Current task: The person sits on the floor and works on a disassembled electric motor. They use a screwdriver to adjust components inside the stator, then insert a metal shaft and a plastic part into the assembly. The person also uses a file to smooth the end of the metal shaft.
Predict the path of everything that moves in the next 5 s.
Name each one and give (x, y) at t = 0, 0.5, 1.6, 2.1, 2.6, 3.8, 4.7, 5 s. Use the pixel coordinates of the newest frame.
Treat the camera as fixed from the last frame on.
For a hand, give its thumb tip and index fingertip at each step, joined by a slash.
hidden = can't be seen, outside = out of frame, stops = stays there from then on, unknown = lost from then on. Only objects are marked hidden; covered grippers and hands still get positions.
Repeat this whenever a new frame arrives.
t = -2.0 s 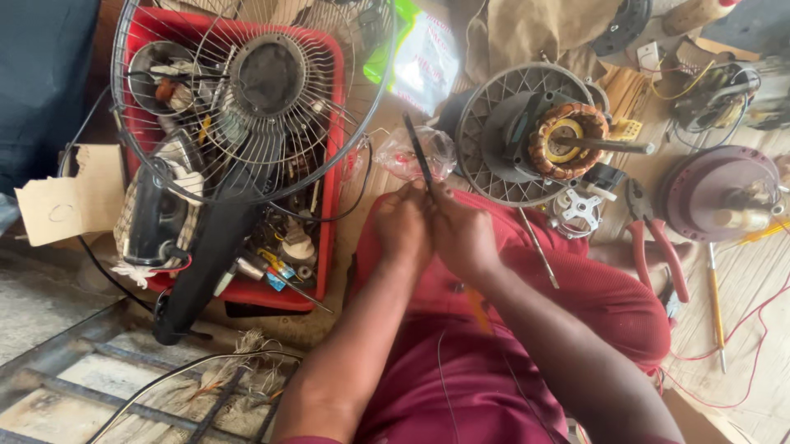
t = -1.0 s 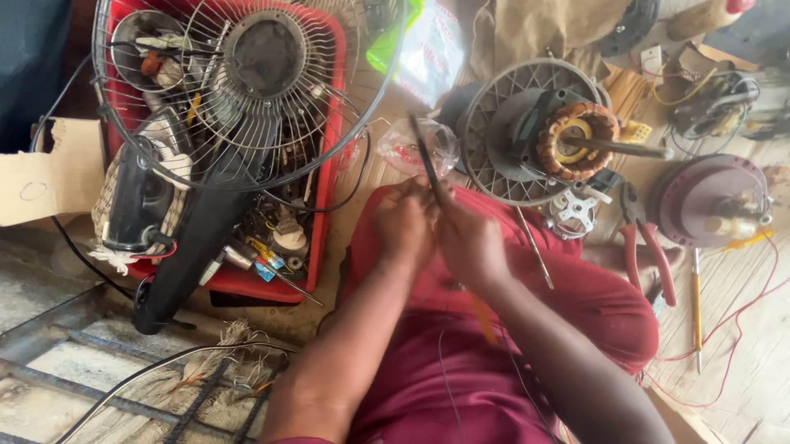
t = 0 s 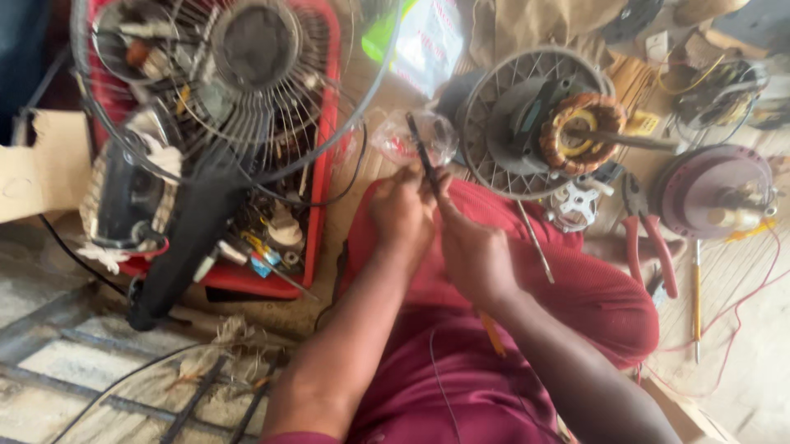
hacksaw blade with orange end: (433, 185) (427, 165) (455, 187) (451, 186) (461, 195) (445, 179) (450, 176) (462, 186)
left hand: (415, 168)/(427, 167) (421, 160)/(433, 159) (421, 171)/(426, 172) (427, 176)/(434, 171) (426, 189)/(437, 176) (426, 180)/(432, 182) (424, 184)/(433, 178) (424, 190)/(432, 180)
right hand: (445, 210)/(440, 176) (443, 199)/(440, 166) (473, 220)/(461, 187) (473, 227)/(460, 188) (470, 219)/(467, 178) (455, 198)/(449, 161) (454, 200)/(454, 162) (468, 211)/(466, 171)

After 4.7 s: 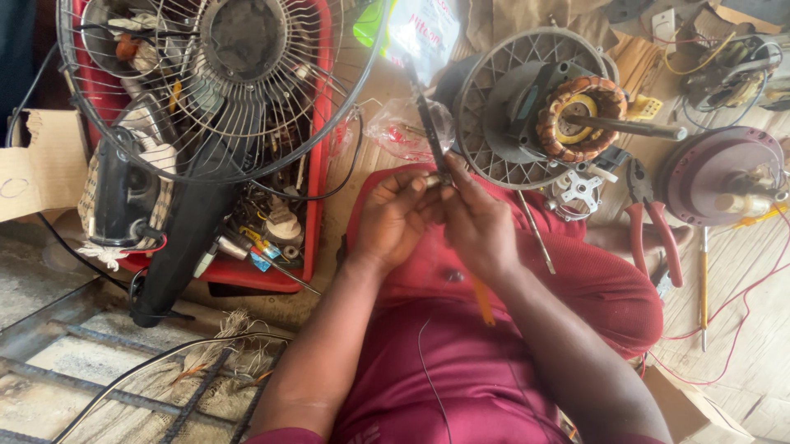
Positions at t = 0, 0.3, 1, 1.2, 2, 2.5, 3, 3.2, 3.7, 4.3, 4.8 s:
hacksaw blade with orange end: (444, 173) (457, 183) (438, 178) (439, 179) (433, 168) (435, 184) (439, 178) (440, 176) (436, 181) (435, 180) (445, 172)
left hand: (418, 181)/(427, 175) (417, 187)/(425, 177) (418, 182)/(427, 180) (418, 182)/(424, 181) (423, 177)/(428, 177) (419, 171)/(427, 172) (414, 163)/(422, 159) (414, 165)/(422, 157) (414, 166)/(419, 163) (421, 170)/(427, 165) (427, 175)/(435, 176)
right hand: (449, 197)/(448, 158) (462, 208)/(460, 167) (442, 198)/(440, 163) (441, 197)/(440, 161) (445, 199)/(441, 164) (453, 214)/(440, 178) (449, 205)/(441, 166) (449, 205)/(443, 167) (447, 211)/(442, 174) (448, 207)/(440, 171) (447, 210)/(437, 176)

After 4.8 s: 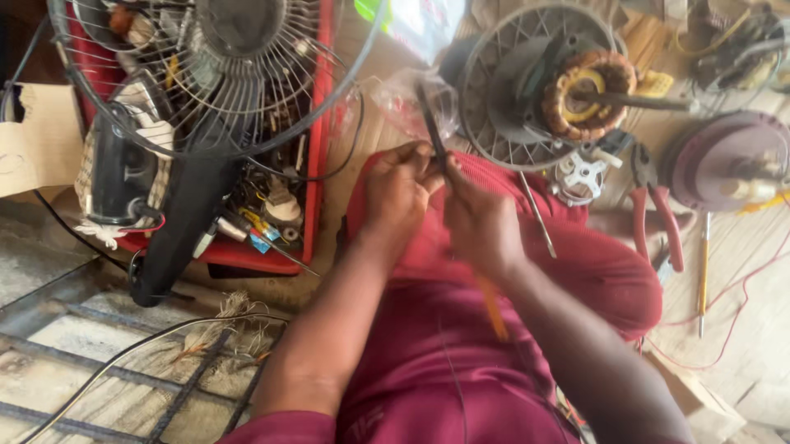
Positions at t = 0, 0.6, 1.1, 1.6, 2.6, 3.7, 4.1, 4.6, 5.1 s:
hacksaw blade with orange end: (444, 169) (440, 165) (438, 191) (430, 175) (440, 179) (606, 280) (584, 283) (505, 235) (482, 251)
clear plastic bag with red print: (413, 105) (413, 105) (413, 105) (413, 105) (413, 105) (304, 214) (310, 293) (312, 269) (312, 269)
left hand: (427, 173)/(435, 174) (418, 172)/(426, 170) (418, 170)/(425, 165) (419, 167)/(427, 162) (422, 167)/(428, 164) (292, 262)/(279, 262) (298, 339)/(308, 315) (389, 225)/(403, 214) (404, 206)/(426, 206)
right hand: (447, 206)/(436, 174) (445, 205)/(433, 173) (450, 204)/(441, 171) (442, 197)/(432, 172) (450, 201)/(438, 177) (615, 318)/(615, 271) (595, 315)/(594, 272) (527, 295)/(520, 245) (504, 294)/(488, 239)

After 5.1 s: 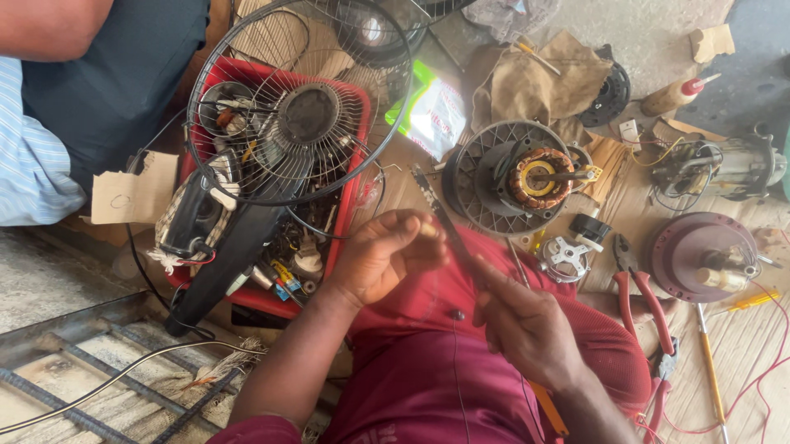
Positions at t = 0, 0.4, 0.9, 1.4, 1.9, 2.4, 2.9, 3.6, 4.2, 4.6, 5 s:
hacksaw blade with orange end: (469, 265) (464, 244) (492, 232) (494, 239) (598, 262) (592, 238) (562, 216) (672, 190) (457, 203) (442, 192) (449, 196)
small yellowish part: (428, 229) (430, 227) (449, 205) (462, 208) hidden hidden hidden hidden (443, 202) (441, 200) (446, 205)
fan motor assembly with copper stator and shaft: (518, 176) (518, 176) (518, 176) (518, 176) (518, 175) (547, 184) (527, 173) (503, 175) stops
left hand: (409, 222)/(426, 224) (416, 217)/(427, 223) (445, 201)/(447, 202) (455, 207)/(454, 202) (463, 160)/(461, 164) (515, 178)/(487, 154) (487, 158)/(466, 145) (427, 198)/(428, 192) (437, 201)/(437, 196) (438, 196)/(439, 196) (443, 198)/(440, 199)
right hand: (486, 301)/(474, 257) (483, 289)/(476, 247) (505, 280)/(498, 239) (503, 279)/(497, 241) (612, 212)/(615, 200) (610, 170)/(576, 172) (573, 154)/(544, 155) (650, 203)/(699, 160) (469, 237)/(466, 203) (445, 223)/(449, 195) (450, 227)/(452, 200)

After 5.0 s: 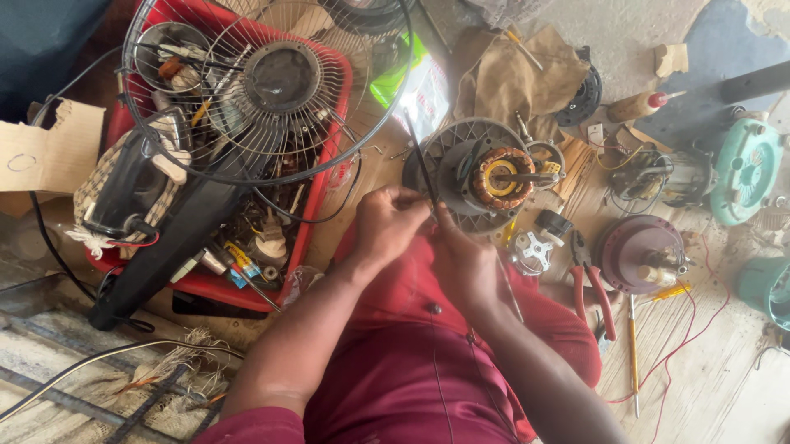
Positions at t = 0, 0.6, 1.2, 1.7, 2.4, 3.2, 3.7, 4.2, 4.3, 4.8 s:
hacksaw blade with orange end: (436, 201) (433, 204) (449, 246) (439, 259) (435, 262) (448, 257) (433, 246) (426, 237) (424, 238) (420, 239)
small yellowish part: (430, 208) (420, 215) (410, 222) (412, 228) (400, 222) (420, 224) (412, 225) (408, 226) stops
left hand: (428, 201)/(423, 201) (431, 208)/(428, 206) (406, 228)/(406, 206) (408, 236)/(408, 222) (387, 219)/(396, 218) (407, 227)/(416, 213) (400, 223)/(408, 220) (398, 226)/(407, 224) (397, 227)/(409, 220) (398, 229)/(401, 225)
right hand: (435, 234)/(440, 205) (440, 238)/(443, 206) (459, 275)/(458, 223) (450, 277)/(442, 237) (443, 278)/(436, 233) (458, 277)/(446, 231) (442, 270)/(436, 222) (437, 256)/(429, 216) (435, 258)/(425, 219) (430, 255)/(421, 223)

